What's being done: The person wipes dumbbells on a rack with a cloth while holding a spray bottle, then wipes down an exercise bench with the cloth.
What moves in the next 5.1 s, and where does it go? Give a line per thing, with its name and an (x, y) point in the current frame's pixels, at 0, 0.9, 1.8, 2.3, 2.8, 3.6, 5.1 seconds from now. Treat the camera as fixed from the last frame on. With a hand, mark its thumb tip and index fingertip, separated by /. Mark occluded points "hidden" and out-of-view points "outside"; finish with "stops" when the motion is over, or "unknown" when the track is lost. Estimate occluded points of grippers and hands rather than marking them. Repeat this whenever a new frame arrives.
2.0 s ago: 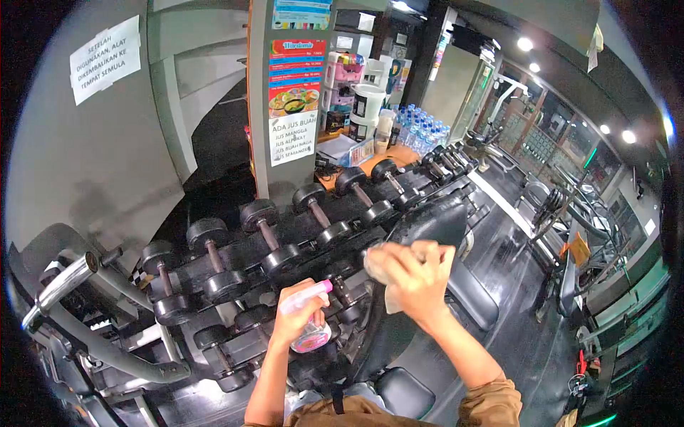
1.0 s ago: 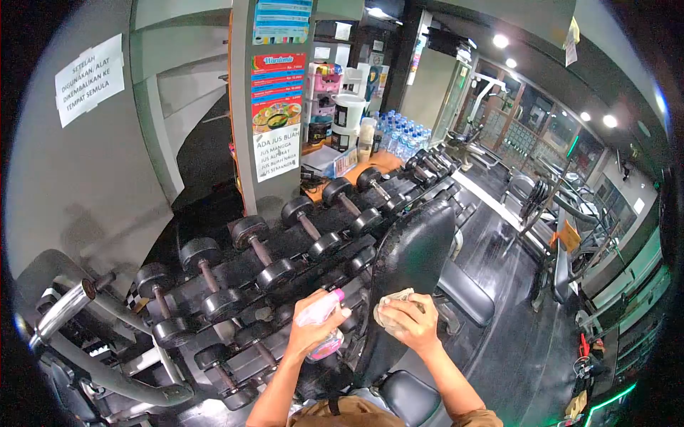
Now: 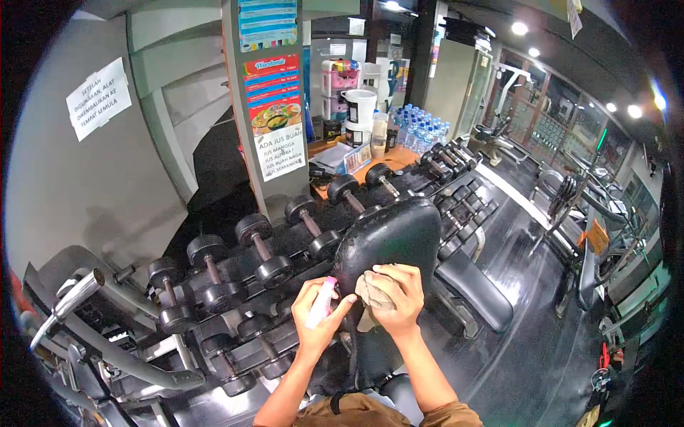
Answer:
clear spray bottle with pink nozzle: (321, 312) (338, 322) (367, 329) (378, 317) (380, 310) (381, 312) (405, 307)
beige cleaning cloth: (373, 296) (398, 305) (413, 269) (412, 268) (426, 259) (420, 282) (443, 259)
left hand: (352, 297)/(337, 296) (357, 301)/(348, 306) (375, 306)/(372, 310) (379, 297)/(379, 302) (383, 292)/(387, 298) (381, 299)/(386, 302) (411, 290)/(410, 297)
right hand: (370, 291)/(370, 280) (393, 301)/(393, 287) (410, 269)/(413, 250) (409, 269)/(412, 251) (423, 261)/(427, 239) (419, 287)/(421, 268) (436, 249)/(443, 232)

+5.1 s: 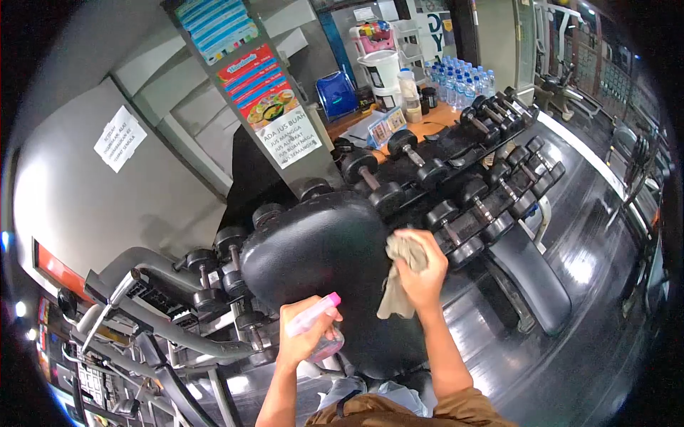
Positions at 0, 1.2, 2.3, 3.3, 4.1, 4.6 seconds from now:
clear spray bottle with pink nozzle: (320, 329) (325, 329) (353, 323) (349, 321) (327, 343) (308, 352)
beige cleaning cloth: (401, 272) (415, 287) (403, 292) (407, 267) (396, 312) (381, 325)
left hand: (333, 311)/(337, 317) (335, 306)/(337, 314) (373, 305)/(363, 314) (370, 307)/(366, 315) (344, 325)/(343, 333) (321, 334)/(324, 339)
right hand: (397, 256)/(401, 234) (410, 270)/(405, 258) (394, 293)/(407, 280) (399, 267)/(408, 251) (387, 312)/(396, 302) (378, 327)/(377, 319)

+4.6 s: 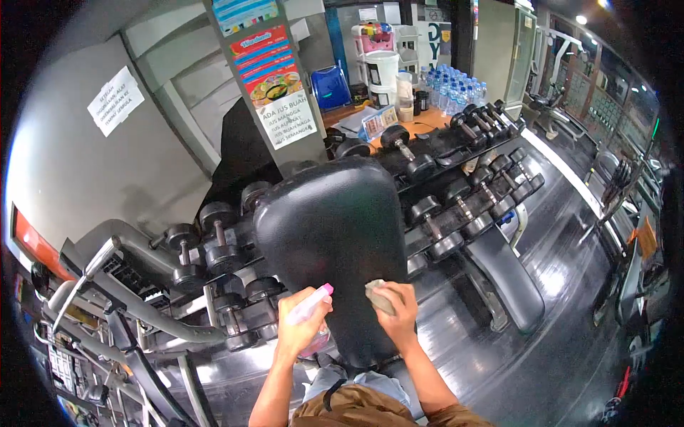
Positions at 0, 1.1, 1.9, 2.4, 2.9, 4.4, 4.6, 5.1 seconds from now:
clear spray bottle with pink nozzle: (311, 320) (296, 328) (281, 340) (273, 340) (253, 341) (237, 334) (240, 335) (247, 338)
beige cleaning cloth: (379, 297) (345, 305) (336, 287) (324, 308) (309, 319) (302, 312) (304, 315) (310, 326)
left hand: (326, 301)/(327, 307) (310, 311)/(313, 317) (284, 325)/(287, 325) (283, 322)/(284, 322) (261, 324)/(263, 324) (247, 323)/(249, 325) (252, 325)/(253, 327) (259, 329)/(261, 329)
right hand: (375, 300)/(378, 289) (346, 307)/(341, 298) (333, 282)/(331, 274) (327, 308)/(316, 300) (316, 321)/(303, 312) (311, 318)/(299, 304) (310, 318)/(299, 308) (317, 331)/(306, 319)

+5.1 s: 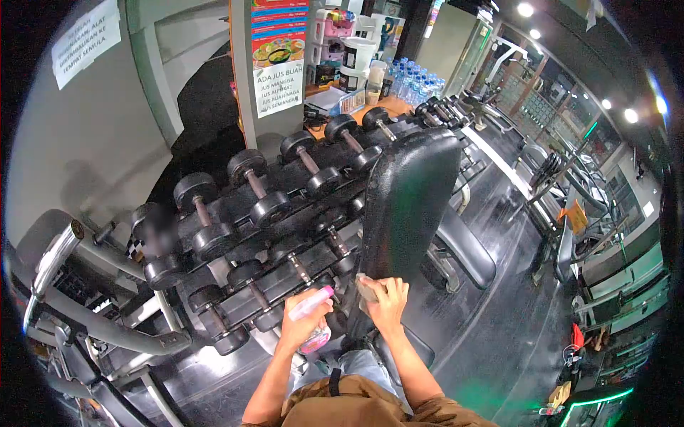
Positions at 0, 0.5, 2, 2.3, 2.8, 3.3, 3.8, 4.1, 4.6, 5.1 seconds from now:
clear spray bottle with pink nozzle: (313, 321) (327, 322) (373, 327) (379, 319) (386, 314) (386, 310) (386, 318) (388, 317) (393, 314) (398, 305)
beige cleaning cloth: (367, 290) (375, 297) (413, 261) (399, 283) (407, 268) (407, 270) (417, 257) (421, 257) stops
left hand: (328, 305)/(330, 304) (341, 304)/(343, 304) (382, 305)/(379, 305) (383, 297)/(385, 297) (392, 292)/(392, 294) (394, 284)/(388, 289) (389, 296)/(389, 297) (391, 296)/(391, 297) (396, 293)/(396, 295) (400, 284)/(401, 280)
right hand: (371, 294)/(365, 283) (379, 294)/(379, 286) (411, 256)/(419, 244) (399, 284)/(400, 272) (406, 268)/(413, 255) (405, 273)/(409, 263) (411, 256)/(422, 247) (419, 254)/(428, 244) stops

